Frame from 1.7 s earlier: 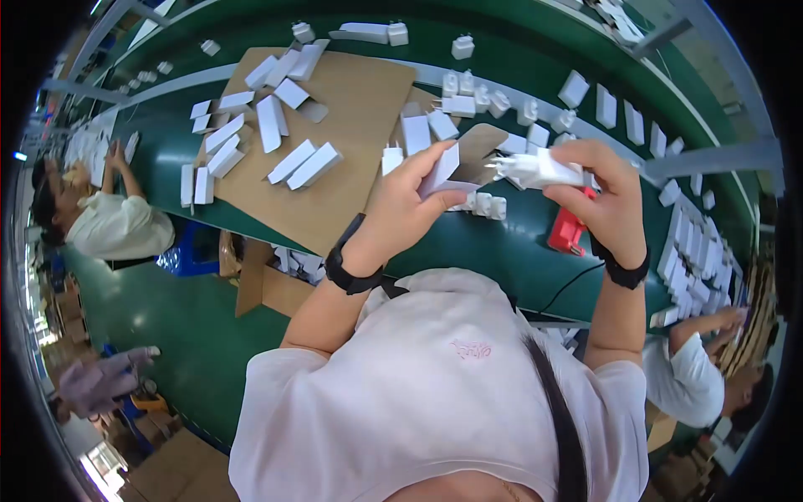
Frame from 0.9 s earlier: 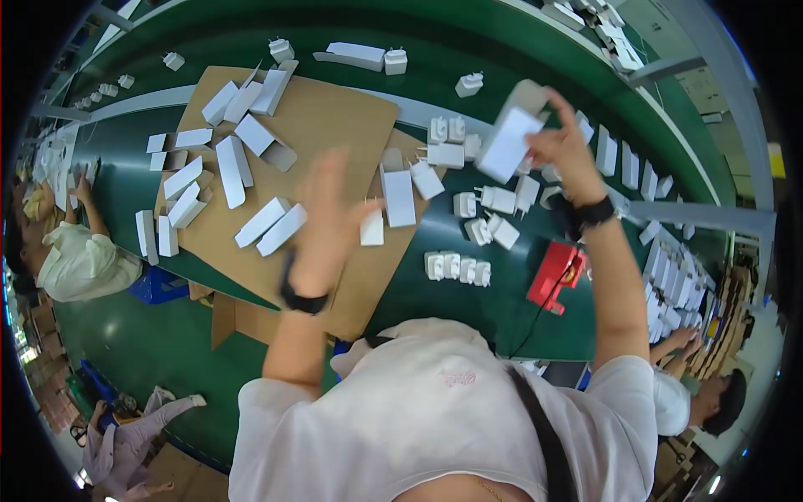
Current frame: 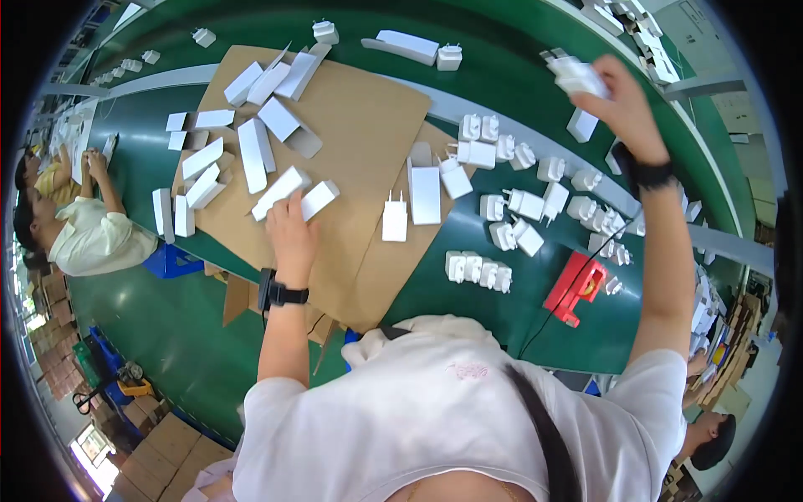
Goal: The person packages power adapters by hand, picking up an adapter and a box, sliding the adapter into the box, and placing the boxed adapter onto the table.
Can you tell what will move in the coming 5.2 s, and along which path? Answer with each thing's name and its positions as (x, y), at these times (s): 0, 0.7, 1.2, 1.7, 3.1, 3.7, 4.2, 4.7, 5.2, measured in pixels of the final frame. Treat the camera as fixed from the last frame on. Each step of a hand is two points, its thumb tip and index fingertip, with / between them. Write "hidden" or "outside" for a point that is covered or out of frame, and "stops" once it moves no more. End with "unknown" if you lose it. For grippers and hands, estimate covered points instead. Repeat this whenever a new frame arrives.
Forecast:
white carton: (280, 193) (434, 200) (435, 213) (449, 213) (582, 109) stops
white power adapter: (577, 77) (562, 344) (555, 327) (549, 313) hidden hidden hidden hidden hidden
white carton: (317, 200) (317, 200) (317, 200) (317, 200) (295, 179) (435, 210) (449, 250) (456, 241) (466, 241)
white power adapter: (449, 58) (449, 58) (449, 58) (449, 58) (508, 84) (531, 255) (521, 282) (517, 252) (511, 243)
left hand: (311, 222)/(300, 197) (443, 268)/(448, 219) (459, 305)/(431, 239) (477, 310)/(447, 258) (303, 206)/(288, 185) (439, 206)/(437, 176) (459, 250)/(438, 205) (457, 234)/(443, 202) (471, 236)/(472, 209)
right hand: (578, 99)/(587, 79) (562, 353)/(587, 304) (562, 328)/(579, 299) (544, 322)/(568, 308) (515, 93)/(520, 67) (531, 292)/(550, 260) (530, 309)/(549, 287) (522, 284)/(535, 262) (524, 259)/(536, 236)

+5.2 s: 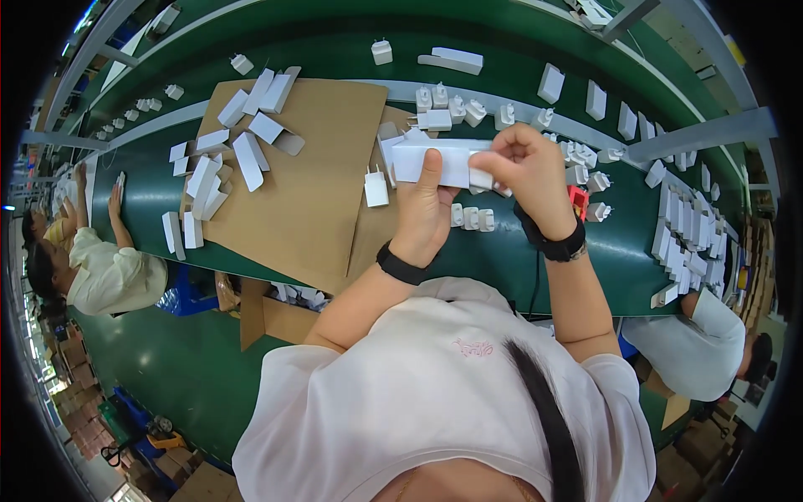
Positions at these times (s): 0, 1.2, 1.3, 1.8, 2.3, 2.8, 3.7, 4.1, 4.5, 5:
white carton: (434, 163) (555, 67) stops
white carton: (455, 59) hidden hidden (480, 107) (448, 108) (483, 123) (499, 44) stops
flattened white carton: hidden (486, 51) (507, 52) hidden hidden hidden hidden hidden hidden hidden
white power adapter: (506, 115) (506, 115) (506, 115) (506, 115) (530, 102) (509, 123) hidden hidden hidden hidden
white carton: (269, 129) (269, 129) (269, 129) (269, 129) (269, 129) (269, 129) (271, 125) (281, 126) (411, 124) (447, 115)
white power adapter: (381, 53) (381, 53) (381, 53) (381, 53) (381, 53) (381, 53) (460, 65) (498, 20) (480, 113) (469, 113)
left hand: (432, 149)/(435, 140) (473, 157)/(477, 138) (476, 154)/(479, 133) (486, 127)/(471, 112) (452, 146)/(434, 114) (477, 165)/(475, 125) (282, 142)/(299, 122) (274, 138)/(284, 116) (407, 150)/(388, 121) (468, 142)/(437, 107)
right hand: (483, 159)/(492, 143) (517, 61)/(519, 51) (526, 57)/(526, 47) (518, 127)/(528, 110) (528, 115)/(537, 106) (519, 133)/(513, 101) (473, 71)/(467, 48) (505, 32)/(510, 22) (480, 119)/(481, 91) (489, 121)/(489, 89)

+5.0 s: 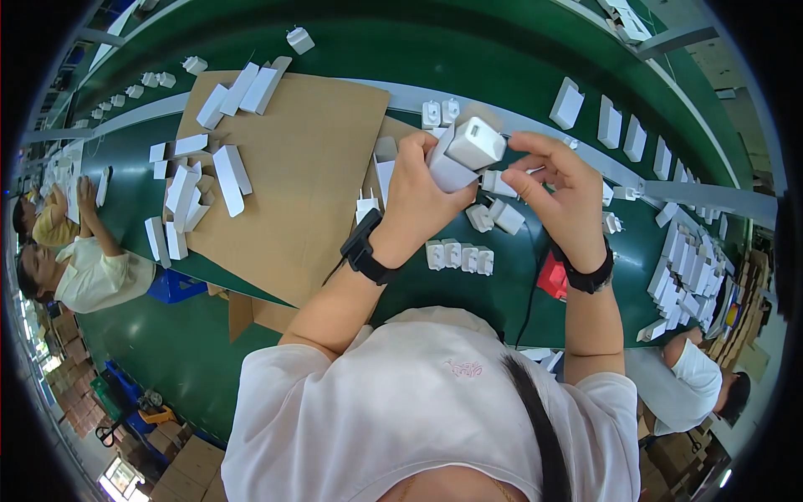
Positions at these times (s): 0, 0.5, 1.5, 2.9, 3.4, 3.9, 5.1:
white carton: (452, 163) (449, 12) (521, 50) stops
white carton: (262, 88) (262, 88) (262, 88) (456, 157) (439, 32) (458, 40) (458, 40)
white power adapter: hidden (567, 142) (615, 184) (462, 162) hidden hidden hidden
white carton: (212, 105) (212, 105) (212, 105) (212, 105) (212, 105) (213, 103) (432, 189)
white power adapter: (300, 40) (300, 40) (300, 40) (300, 40) (300, 40) (300, 40) (447, 182)
left hand: (472, 185)/(439, 140) (452, 32)/(433, 6) (253, 138)/(232, 123) (467, 182)/(438, 135) (443, 49)/(414, 27) (249, 82)/(230, 71) (442, 201)/(432, 154)
right hand: (503, 177)/(510, 134) (575, 154)/(591, 132) (640, 191)/(616, 152) (550, 184)/(558, 149) (581, 163)/(579, 146) (393, 50)/(410, 20) (490, 188)/(477, 145)

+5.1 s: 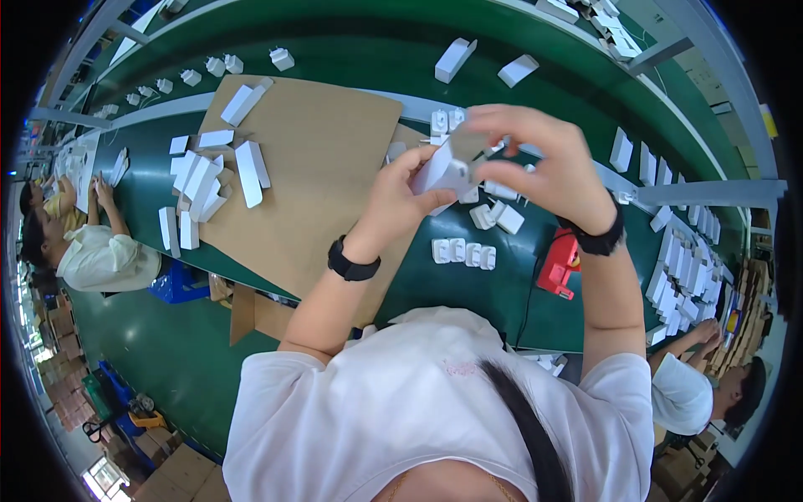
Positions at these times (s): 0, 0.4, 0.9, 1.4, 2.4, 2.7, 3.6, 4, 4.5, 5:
white carton: (445, 169) (418, 57) (441, 70) stops
white carton: (252, 172) (252, 172) (252, 172) (258, 151) (436, 195) (439, 191) (604, 139) (616, 147) stops
white power adapter: (533, 180) (533, 180) (544, 184) (558, 190) (512, 222) (495, 197) hidden hidden hidden hidden
white carton: hidden hidden hidden hidden hidden hidden hidden hidden (190, 182) (398, 291)
white power adapter: hidden hidden hidden hidden (559, 183) (559, 183) (559, 183) (559, 183) (575, 181) (530, 276)
left hand: (452, 194)/(443, 154) (410, 56)/(404, 55) (304, 126)/(291, 112) (276, 154)/(246, 143) (409, 197)/(424, 165) (426, 200)/(426, 160) (218, 203)/(194, 195) (224, 201)/(188, 208) (206, 188)/(199, 195) (357, 271)/(363, 269)
right hand: (493, 170)/(482, 133) (594, 195)/(593, 183) (522, 170)/(534, 164) (570, 177)/(568, 157) (521, 235)/(536, 207) (485, 234)/(520, 182) (622, 140)/(625, 110) (582, 185)/(581, 150) (572, 187)/(582, 178) (549, 296)/(531, 251)

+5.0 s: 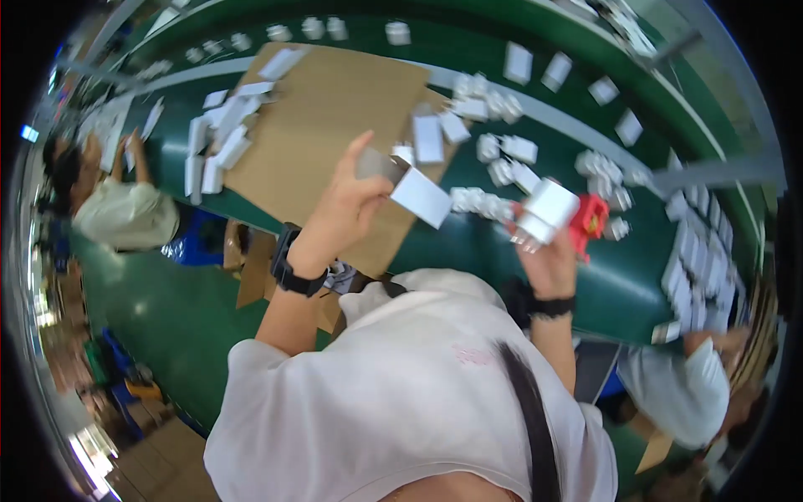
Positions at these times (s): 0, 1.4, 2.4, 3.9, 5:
white carton: (417, 195) (534, 276) (549, 98) (536, 58) hidden
white power adapter: (546, 213) (575, 280) hidden hidden hidden
white carton: (233, 147) (233, 147) (233, 147) (460, 128) (520, 53)
white power adapter: (512, 108) (512, 108) (512, 108) (510, 141) hidden
left hand: (377, 191)/(383, 187) (513, 288)/(525, 252) (330, 147)/(309, 125) (452, 170)/(452, 131) (337, 64)/(327, 49)
right hand: (566, 228)/(547, 190) (575, 283)/(589, 265) (555, 95)/(570, 61) (513, 158)/(511, 136) (543, 72)/(541, 79)

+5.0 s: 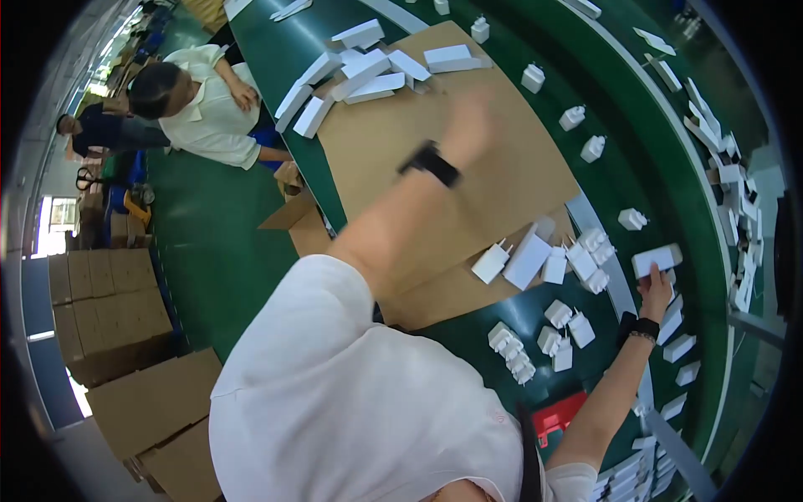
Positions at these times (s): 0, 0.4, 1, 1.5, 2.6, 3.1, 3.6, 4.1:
white carton: (364, 68) (354, 69) (496, 280) (431, 216) (562, 292) (564, 307) (632, 260) (645, 258)
white power adapter: (595, 275) (595, 275) (595, 275) (595, 275) (609, 331) (597, 323) hidden hidden
white carton: hidden hidden hidden (320, 118) (320, 118) (320, 118) (320, 118) (298, 119)
left hand: (496, 117)/(498, 93) (365, 77)/(358, 66) (508, 315)/(516, 255) (446, 237)/(433, 200) (548, 315)/(571, 272) (551, 330)/(577, 289) (509, 191)/(506, 145) (339, 122)/(318, 96)
right hand: (657, 261)/(650, 262) (641, 265)/(651, 253) (494, 327)/(526, 283) (617, 266)/(633, 251) (610, 343)/(620, 310) (578, 339)/(612, 316) (642, 268)/(674, 258) (654, 286)/(677, 275)

